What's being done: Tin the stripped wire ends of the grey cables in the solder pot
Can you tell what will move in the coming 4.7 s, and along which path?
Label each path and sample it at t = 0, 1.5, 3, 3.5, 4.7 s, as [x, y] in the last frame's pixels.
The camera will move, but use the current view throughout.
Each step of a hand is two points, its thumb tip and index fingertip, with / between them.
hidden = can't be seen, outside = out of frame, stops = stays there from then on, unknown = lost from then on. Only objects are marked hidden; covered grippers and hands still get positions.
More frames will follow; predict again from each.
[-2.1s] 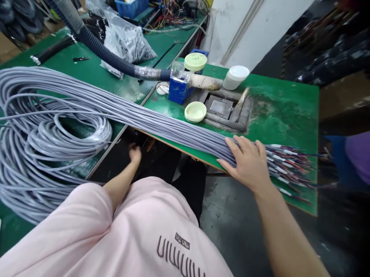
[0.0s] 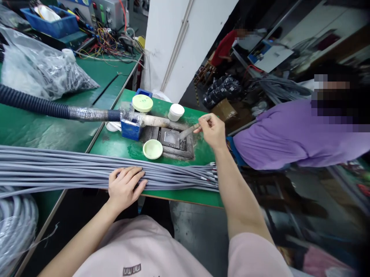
wooden-handled metal scraper: [188, 132] [181, 138] [184, 135] [187, 137] [186, 139]
right hand: [198, 118]/[200, 122] [187, 128]/[189, 132] [191, 125]/[193, 130] [193, 129]/[195, 132] [200, 183]/[197, 169]

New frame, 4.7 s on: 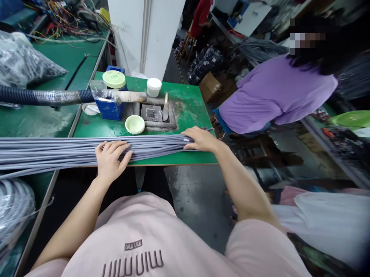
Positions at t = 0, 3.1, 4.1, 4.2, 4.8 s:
single grey cable with stripped wires: hidden [177, 169] [193, 157] [198, 178] [167, 165]
left hand: [131, 151]/[130, 147] [167, 165]/[165, 168] [184, 157]/[181, 157] [189, 182]/[187, 180] [151, 193]/[151, 191]
right hand: [184, 147]/[180, 135] [182, 172]/[179, 169] [206, 167]/[199, 158] [244, 174]/[231, 162] [212, 133]/[202, 135]

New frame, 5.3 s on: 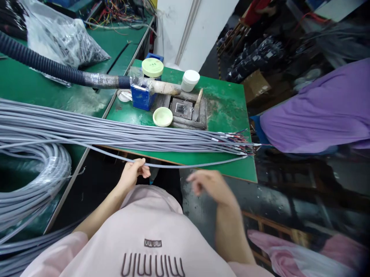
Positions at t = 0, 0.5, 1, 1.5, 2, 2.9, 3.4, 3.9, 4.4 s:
single grey cable with stripped wires: [168, 166] [175, 192] [165, 196] [165, 194] [164, 189] [133, 170] [133, 169] [160, 173] [161, 172]
left hand: [146, 158]/[147, 168] [160, 185]/[167, 178] [182, 172]/[178, 175] [172, 156]/[169, 158] [172, 154]/[169, 160] [172, 155]/[171, 158] [169, 149]/[167, 153] [154, 147]/[154, 137] [153, 148]/[155, 136]
right hand: [197, 171]/[191, 176] [197, 178]/[188, 176] [175, 177]/[172, 185] [174, 173]/[169, 179] [174, 172]/[169, 175] [178, 158]/[174, 159] [175, 149]/[172, 151] [169, 114]/[171, 121] [164, 116]/[166, 119]

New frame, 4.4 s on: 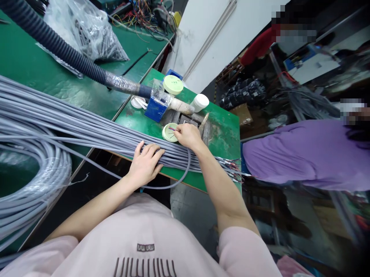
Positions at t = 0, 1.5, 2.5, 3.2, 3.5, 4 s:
single grey cable with stripped wires: [163, 188] [171, 182] [171, 197] [169, 199] [168, 198] [133, 193]
left hand: [162, 163]/[166, 151] [163, 162]/[165, 150] [168, 165]/[168, 155] [175, 170]/[172, 177] [174, 170]/[170, 177] [183, 186]/[182, 183]
right hand: [176, 132]/[176, 135] [196, 127]/[195, 129] [194, 154]/[195, 162] [178, 183]/[180, 167] [178, 181]/[179, 164] [183, 173]/[181, 169]

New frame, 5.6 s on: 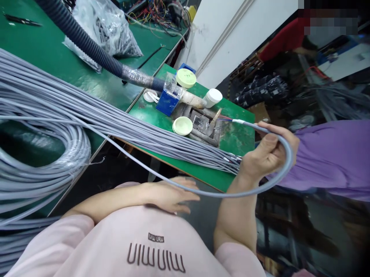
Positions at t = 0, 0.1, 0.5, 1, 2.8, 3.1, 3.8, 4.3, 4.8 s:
single grey cable with stripped wires: [202, 193] [197, 191] [175, 183] [173, 180] [187, 167] [188, 201] [159, 164] [191, 183] [191, 184]
left hand: [190, 209]/[200, 202] [188, 187]/[195, 183] [182, 168]/[188, 159] [182, 167]/[188, 159] [186, 182]/[194, 175] [201, 157]/[200, 173] [197, 180]/[196, 186] [194, 179]/[195, 182] [193, 171]/[188, 184]

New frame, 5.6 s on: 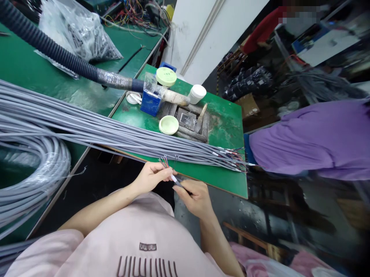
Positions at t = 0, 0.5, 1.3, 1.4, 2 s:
single grey cable with stripped wires: [177, 182] [177, 181] [176, 179] [177, 178] [169, 184]
left hand: [174, 169]/[172, 179] [166, 162]/[162, 160] [163, 160]/[163, 155] [162, 161]/[161, 158] [167, 173]/[167, 179]
right hand: [174, 185]/[187, 200] [174, 183]/[186, 196] [174, 181]/[184, 196] [174, 180]/[184, 195] [178, 169]/[171, 176]

